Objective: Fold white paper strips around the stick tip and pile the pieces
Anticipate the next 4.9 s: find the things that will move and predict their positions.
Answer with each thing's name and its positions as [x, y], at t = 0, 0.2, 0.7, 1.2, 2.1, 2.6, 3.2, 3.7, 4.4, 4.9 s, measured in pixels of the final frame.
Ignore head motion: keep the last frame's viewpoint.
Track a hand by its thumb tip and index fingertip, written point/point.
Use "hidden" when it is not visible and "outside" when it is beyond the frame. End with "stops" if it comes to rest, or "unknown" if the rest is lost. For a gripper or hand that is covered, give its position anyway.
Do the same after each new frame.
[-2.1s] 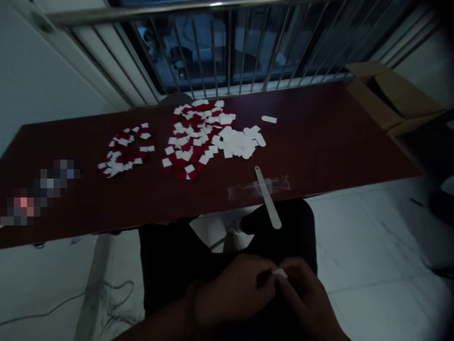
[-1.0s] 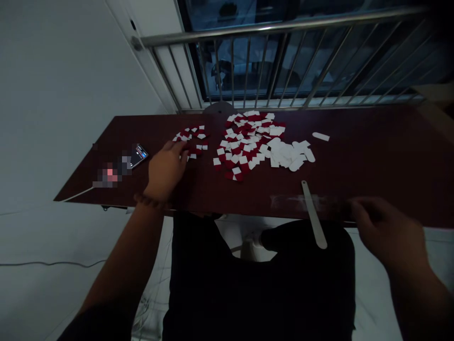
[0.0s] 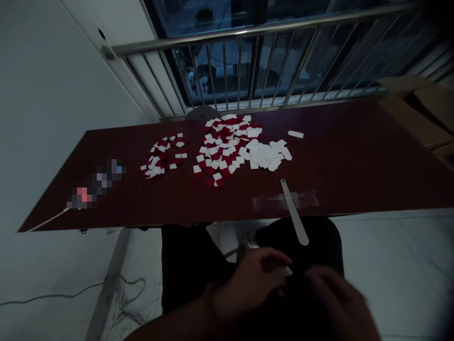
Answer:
red fabric piece with white end: [287, 271] [291, 271] [278, 257] [296, 244] [308, 245] [305, 237] [305, 231] stops
left hand: [288, 274]/[289, 264] [298, 274]/[288, 269] [282, 259]/[284, 253] [297, 244]/[296, 242] [310, 242]/[304, 249] [309, 234]/[302, 240] [304, 222]/[306, 232] [308, 225]/[306, 237] [309, 223]/[317, 233] [306, 221]/[316, 222]
right hand: [311, 276]/[308, 271] [290, 281]/[288, 267] [286, 264]/[283, 256] [296, 245]/[291, 245] [309, 239]/[307, 246] [308, 231]/[308, 237] [308, 223]/[304, 235] [304, 238]/[297, 246] [305, 232]/[294, 239] [325, 236]/[309, 242]

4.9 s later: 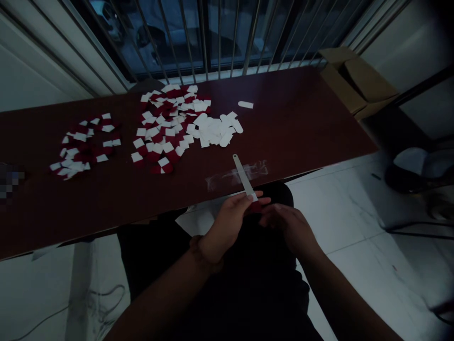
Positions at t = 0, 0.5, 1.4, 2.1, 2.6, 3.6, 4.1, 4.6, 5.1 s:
white rounded paper strip: hidden hidden hidden [235, 138] [249, 129] [252, 183] [277, 177] [269, 193] [251, 190]
white rounded paper strip: hidden hidden hidden [235, 141] [245, 136] stops
left hand: [255, 195]/[264, 194] [258, 205]/[267, 205] [255, 205]/[263, 203] [251, 205]/[259, 212] [251, 205]/[256, 214] [258, 201]/[262, 203] [257, 201]/[262, 203] [247, 203]/[253, 218] [245, 191]/[246, 194]
right hand: [273, 204]/[262, 213] [271, 164]/[260, 166] [230, 149]/[228, 138] [238, 143]/[245, 140] [254, 123]/[252, 124] [250, 177]/[248, 170] [280, 187]/[293, 192] [273, 199]/[281, 214] [256, 182]/[253, 178]

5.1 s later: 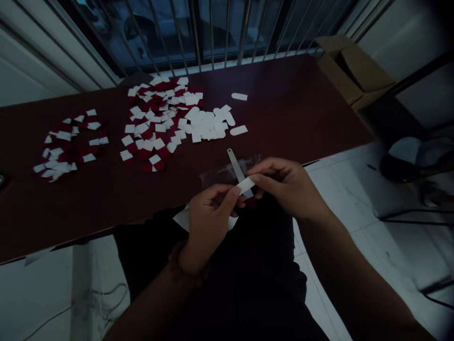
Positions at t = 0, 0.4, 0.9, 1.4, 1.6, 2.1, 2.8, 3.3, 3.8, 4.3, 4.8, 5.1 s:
left hand: [239, 187]/[241, 191] [252, 193]/[255, 199] [254, 192]/[256, 197] [253, 191]/[256, 197] [252, 189]/[256, 196] [251, 187]/[255, 196] [250, 185]/[256, 193] [251, 185]/[255, 195] [241, 202]/[244, 204] [235, 200]/[247, 189] [233, 197]/[248, 188] [233, 196]/[243, 183]
right hand: [250, 178]/[247, 173] [246, 167]/[242, 167] [244, 175]/[238, 176] [242, 176]/[238, 178] [242, 177]/[238, 179] [255, 180]/[238, 182] [263, 187]/[239, 182] [262, 189]/[237, 181] [264, 192]/[258, 197] [247, 191]/[241, 200] [245, 186]/[238, 194] [250, 187]/[239, 199]

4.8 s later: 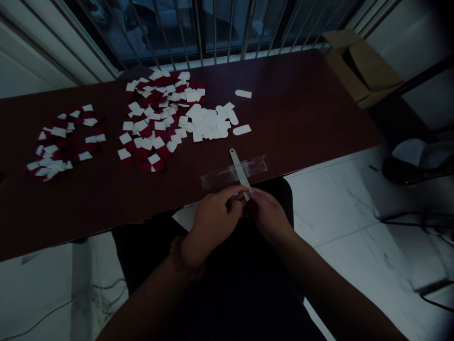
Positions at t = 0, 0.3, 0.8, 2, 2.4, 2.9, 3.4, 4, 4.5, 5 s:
left hand: [235, 200]/[250, 190] [235, 199]/[246, 185] [235, 200]/[250, 191] [233, 204]/[241, 198] [250, 198]/[249, 217] [252, 198]/[255, 205] [250, 199]/[254, 202] [250, 197]/[253, 206] [250, 194]/[255, 201] [246, 194]/[253, 198]
right hand: [248, 188]/[240, 196] [252, 190]/[241, 202] [249, 188]/[245, 201] [257, 200]/[244, 212] [254, 204]/[250, 225] [257, 201]/[255, 221] [253, 199]/[253, 218] [262, 195]/[251, 189] [259, 195]/[246, 194] [262, 193]/[252, 188]

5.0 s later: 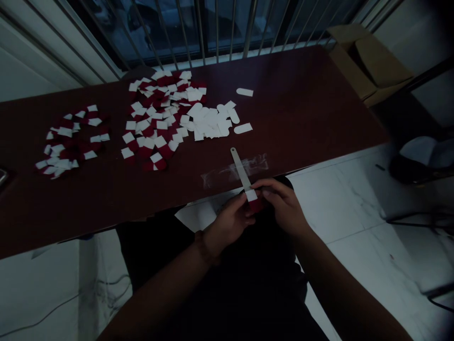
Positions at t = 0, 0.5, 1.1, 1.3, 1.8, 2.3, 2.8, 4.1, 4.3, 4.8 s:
red fabric piece with white end: [253, 199] [251, 199] [252, 199] [253, 200] [253, 199] [196, 175] hidden [90, 172] stops
red fabric piece with white end: [95, 138] [95, 138] [95, 138] [95, 138] [95, 138] [95, 138] [95, 138] [84, 155] [86, 154] [225, 225]
left hand: [247, 193]/[254, 196] [248, 190]/[252, 198] [245, 193]/[251, 210] [245, 193]/[250, 212] [251, 199]/[254, 214] [185, 188]/[193, 189] [70, 191]/[74, 184] [73, 156]/[73, 157] [68, 154]/[72, 155] [216, 233]/[227, 228]
right hand: [263, 192]/[253, 187] [260, 193]/[250, 191] [260, 197]/[256, 215] [259, 199]/[253, 220] [258, 204]/[254, 221] [249, 231]/[244, 237] [241, 227]/[236, 227] [230, 221]/[227, 222] [231, 220]/[227, 222] [230, 232]/[227, 246]

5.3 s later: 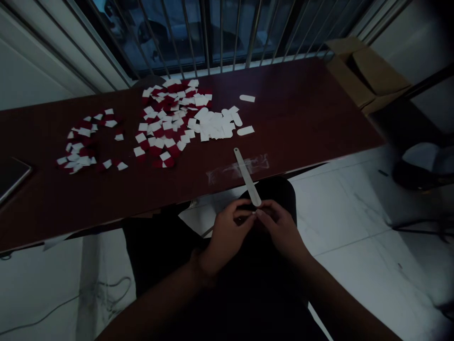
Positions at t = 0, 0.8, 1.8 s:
red fabric piece with white end: [255, 214] [264, 211] [254, 197]
left hand: [258, 215]/[254, 205] [263, 211]/[259, 212] [254, 193]/[253, 198]
right hand: [256, 209]/[256, 210] [261, 208]/[261, 210] [253, 192]/[254, 199]

